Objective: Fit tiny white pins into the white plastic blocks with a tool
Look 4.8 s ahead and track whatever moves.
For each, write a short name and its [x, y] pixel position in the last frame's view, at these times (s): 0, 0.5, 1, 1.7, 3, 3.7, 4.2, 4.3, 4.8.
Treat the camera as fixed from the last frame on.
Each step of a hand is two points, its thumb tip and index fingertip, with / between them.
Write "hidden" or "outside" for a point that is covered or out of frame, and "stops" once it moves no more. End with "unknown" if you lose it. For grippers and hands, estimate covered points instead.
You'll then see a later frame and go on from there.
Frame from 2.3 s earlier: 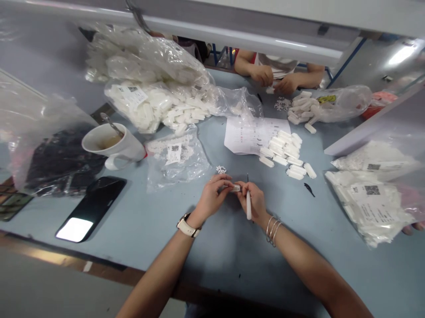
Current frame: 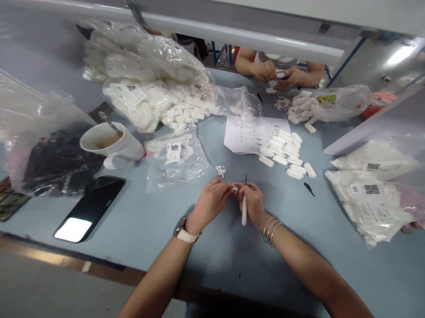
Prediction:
left hand: [231, 188]/[232, 191] [230, 187]/[231, 184] [231, 186]/[227, 178] [219, 178]/[220, 178] [232, 186]/[234, 189] [223, 179]/[226, 180] [220, 179]/[222, 182] [219, 179]/[221, 182] [231, 188]/[232, 191]

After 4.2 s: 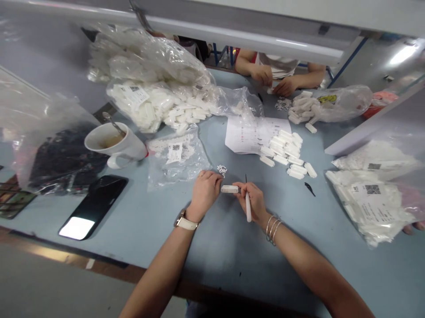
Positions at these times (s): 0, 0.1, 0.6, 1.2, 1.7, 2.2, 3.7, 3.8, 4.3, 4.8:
left hand: [221, 179]/[223, 181] [220, 179]/[221, 181] [232, 188]/[233, 191] [233, 191]/[238, 195] [234, 191]/[240, 192] [234, 190]/[234, 180] [234, 187]/[236, 189] [234, 187]/[236, 189] [233, 187]/[236, 187] [231, 184]/[231, 181]

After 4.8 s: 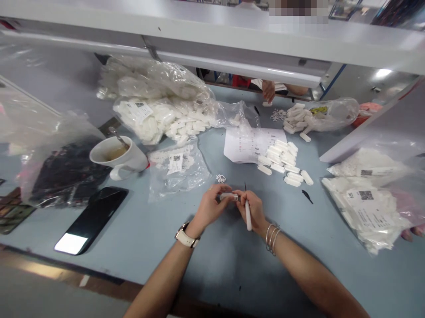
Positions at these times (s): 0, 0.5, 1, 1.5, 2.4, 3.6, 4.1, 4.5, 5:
left hand: [230, 193]/[230, 190] [222, 186]/[224, 185] [220, 188]/[222, 191] [229, 196]/[231, 199] [232, 199]/[234, 191] [220, 188]/[222, 192] [231, 196]/[231, 199] stops

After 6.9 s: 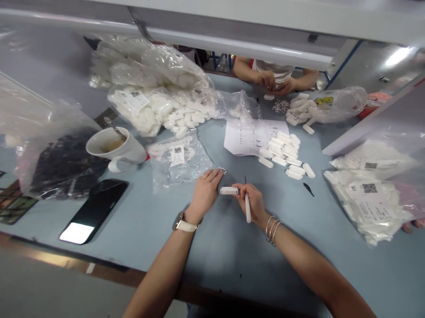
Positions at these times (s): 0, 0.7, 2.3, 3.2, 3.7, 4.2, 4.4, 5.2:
left hand: [215, 182]/[225, 173] [218, 181]/[221, 182] [230, 187]/[230, 189] unknown

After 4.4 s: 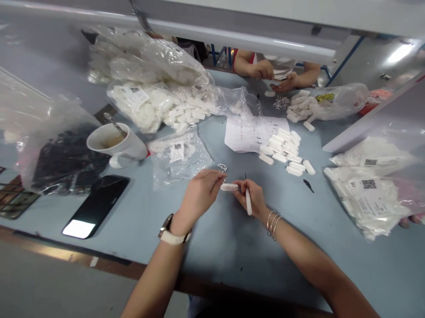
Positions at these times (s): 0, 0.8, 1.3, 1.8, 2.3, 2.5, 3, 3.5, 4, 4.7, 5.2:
left hand: [222, 179]/[227, 178] [221, 179]/[224, 181] [227, 186]/[229, 187] [230, 186]/[230, 182] [223, 179]/[225, 177] [214, 176]/[217, 176] [221, 179]/[222, 181] [233, 186]/[235, 187] [235, 185]/[236, 186] [218, 174]/[222, 174] [218, 174]/[221, 177]

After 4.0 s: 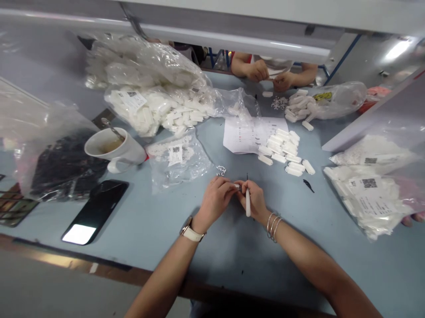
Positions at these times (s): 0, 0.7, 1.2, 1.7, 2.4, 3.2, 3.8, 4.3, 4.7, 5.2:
left hand: [234, 187]/[236, 188] [218, 176]/[221, 176] [218, 176]/[220, 179] [217, 179]/[220, 180] [231, 190]/[233, 193] [231, 191]/[234, 188] [232, 191]/[232, 186] [231, 190]/[234, 186] [232, 192]/[231, 175] [235, 192]/[232, 178]

